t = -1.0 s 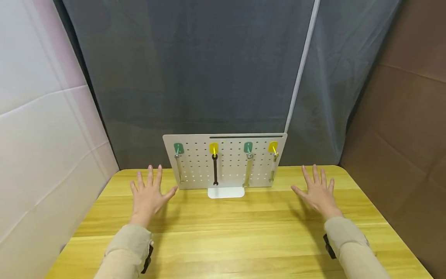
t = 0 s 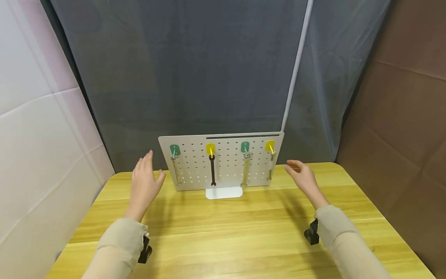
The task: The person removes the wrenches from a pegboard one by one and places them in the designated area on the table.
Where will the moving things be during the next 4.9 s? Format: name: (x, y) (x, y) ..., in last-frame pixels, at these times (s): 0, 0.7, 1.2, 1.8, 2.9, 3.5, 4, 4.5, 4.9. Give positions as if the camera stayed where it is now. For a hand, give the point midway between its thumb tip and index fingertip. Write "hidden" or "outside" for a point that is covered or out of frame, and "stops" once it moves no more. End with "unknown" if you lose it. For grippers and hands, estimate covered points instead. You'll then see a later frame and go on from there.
small silver wrench with white label: (270, 167) (272, 167) (275, 171) (279, 172) (290, 179) (291, 202) (294, 207) (296, 210) (297, 212)
left hand: (148, 161) (153, 141) stops
right hand: (276, 163) (261, 164) (263, 168) (266, 171) (279, 176) (281, 200) (283, 206) (286, 208) (287, 210)

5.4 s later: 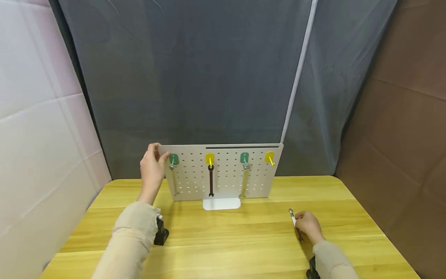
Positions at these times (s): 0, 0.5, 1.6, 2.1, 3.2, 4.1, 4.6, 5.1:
large silver wrench: (245, 181) (245, 181) (244, 185) (245, 194) (257, 189) (297, 213) (306, 224) (307, 228)
right hand: (285, 218) (254, 187) (234, 184) (235, 188) (247, 181) (286, 205) (294, 216) (295, 220)

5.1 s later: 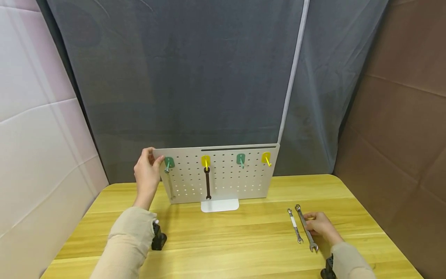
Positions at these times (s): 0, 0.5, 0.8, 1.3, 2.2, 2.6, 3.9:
right hand: (294, 220) (295, 222) (295, 222) (285, 203) (209, 186) (202, 185) unknown

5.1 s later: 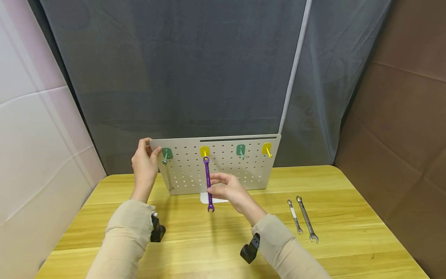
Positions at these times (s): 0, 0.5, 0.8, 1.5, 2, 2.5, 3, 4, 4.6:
purple wrench: (208, 184) (216, 186) (226, 192) (276, 200) (301, 205) (311, 210) (314, 214) stops
right hand: (199, 183) (206, 186) (216, 192) (264, 197) (290, 202) (301, 207) (303, 211) (304, 213) (298, 203)

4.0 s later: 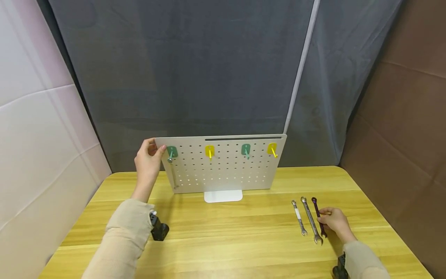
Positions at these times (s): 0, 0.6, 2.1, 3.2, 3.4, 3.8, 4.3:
short silver wrench: (173, 174) (173, 174) (173, 174) (171, 182) (170, 180) (182, 183) (223, 194)
right hand: (308, 214) (303, 204) (170, 176) (161, 179) (161, 178) (172, 180) (212, 192)

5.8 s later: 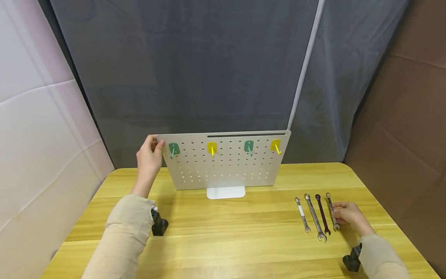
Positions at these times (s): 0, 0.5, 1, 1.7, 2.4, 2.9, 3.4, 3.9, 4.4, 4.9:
left hand: (153, 140) (153, 140) (154, 140) (154, 140) (152, 143) (148, 159) (157, 175) unknown
right hand: (321, 208) (322, 211) (321, 211) (322, 212) (323, 213) (323, 207) (294, 178) (277, 182) stops

